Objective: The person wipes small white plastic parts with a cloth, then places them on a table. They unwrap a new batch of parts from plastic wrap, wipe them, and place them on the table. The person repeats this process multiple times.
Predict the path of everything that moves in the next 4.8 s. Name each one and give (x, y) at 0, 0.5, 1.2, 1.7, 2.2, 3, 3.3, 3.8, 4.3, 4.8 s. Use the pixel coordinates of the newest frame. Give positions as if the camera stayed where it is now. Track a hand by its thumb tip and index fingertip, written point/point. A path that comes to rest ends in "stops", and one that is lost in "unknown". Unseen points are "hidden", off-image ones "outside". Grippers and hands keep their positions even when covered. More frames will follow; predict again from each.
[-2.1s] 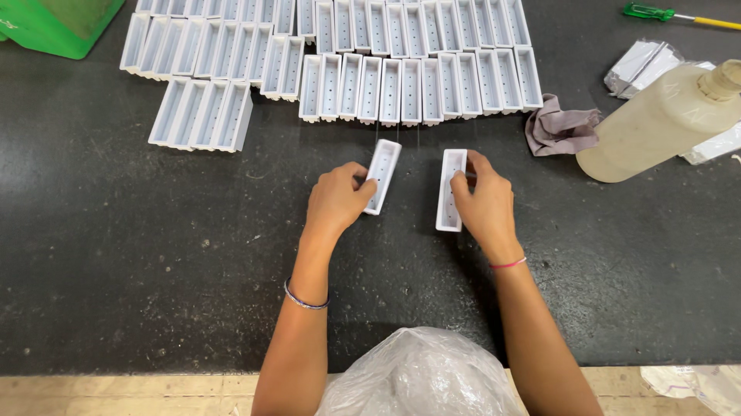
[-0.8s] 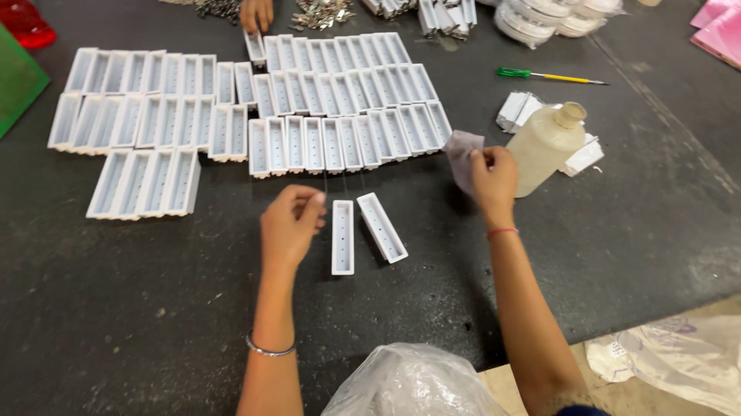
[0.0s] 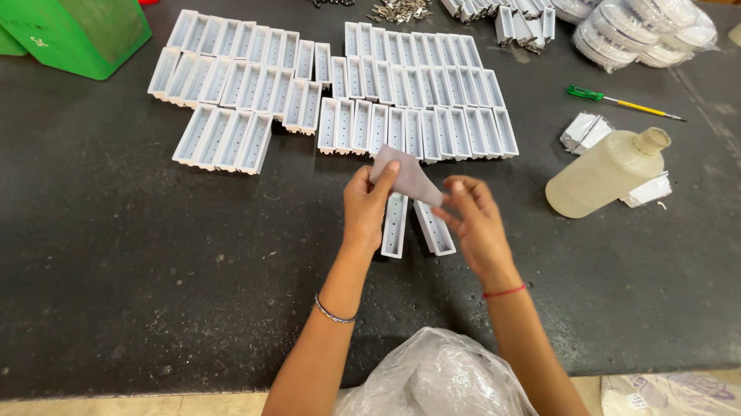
small mauve-grey cloth: (406, 176) (420, 179) (419, 178) (429, 189) (427, 195) (414, 185) (413, 189) (424, 199) (668, 122) (651, 127)
left hand: (393, 165)/(390, 179) (397, 165)/(411, 164) (414, 174)/(422, 165) (422, 180)/(419, 168) (422, 183)/(416, 182) (381, 164)/(424, 165) (382, 164)/(422, 169) (375, 166)/(419, 167) (356, 154)/(393, 146) (346, 151)/(382, 143)
right hand: (457, 187)/(449, 183) (461, 174)/(438, 172) (444, 186)/(437, 177) (446, 186)/(442, 179) (444, 191)/(439, 188) (409, 211)/(413, 199) (411, 215)/(415, 205) (427, 227)/(415, 205) (672, 134)/(669, 121) (635, 132)/(647, 128)

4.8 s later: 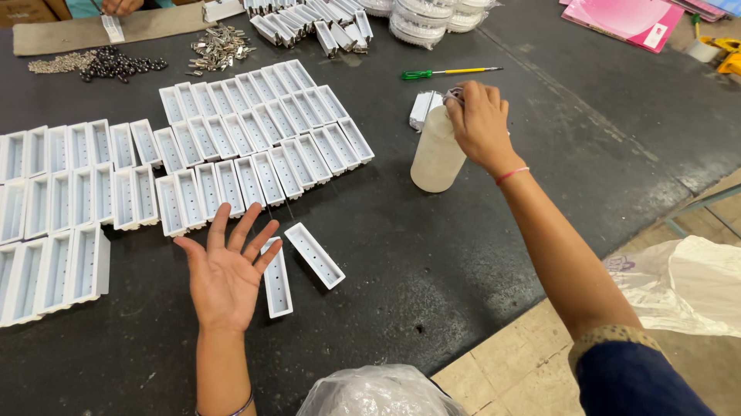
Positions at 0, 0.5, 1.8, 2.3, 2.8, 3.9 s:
small mauve-grey cloth: (456, 96) (447, 98) (506, 190) hidden hidden (339, 205)
translucent plastic bottle: (439, 148) (438, 150) (528, 126) (462, 124) (437, 132) (437, 132)
left hand: (176, 238)/(230, 204) (171, 241)/(229, 207) (135, 258)/(194, 225) (138, 257)/(197, 224) (162, 246)/(210, 227) (278, 270)/(270, 278)
right hand: (450, 103)/(458, 96) (448, 105)/(450, 84) (512, 154)/(503, 162) (523, 84)/(522, 90) (473, 44)/(471, 43) (348, 177)/(325, 192)

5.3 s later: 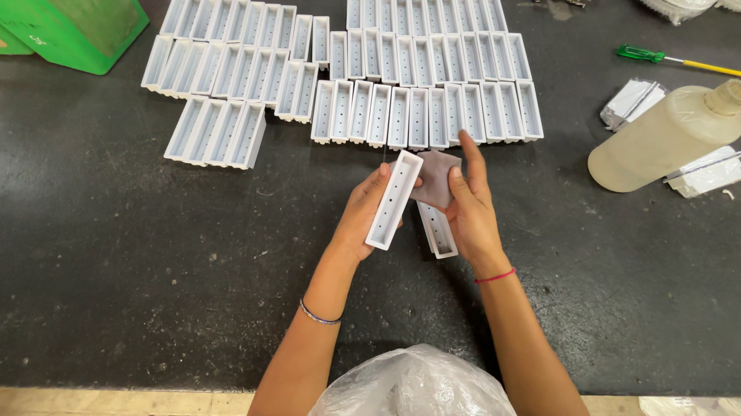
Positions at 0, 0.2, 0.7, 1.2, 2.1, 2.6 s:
white rectangular plastic housing: (394, 200) (394, 203) (385, 200) (400, 201) (399, 218) (406, 217)
small mauve-grey cloth: (435, 179) (438, 179) (431, 180) (457, 168) (426, 175) (448, 171)
left hand: (383, 166)/(413, 173) (382, 166)/(416, 179) (370, 161)/(414, 176) (390, 172)/(407, 165) (406, 182)/(415, 173) (412, 188)/(418, 176)
right hand: (458, 169)/(454, 139) (457, 167)/(447, 142) (448, 179)/(429, 154) (450, 172)/(458, 148) (431, 193)/(429, 172) (446, 177)/(445, 159)

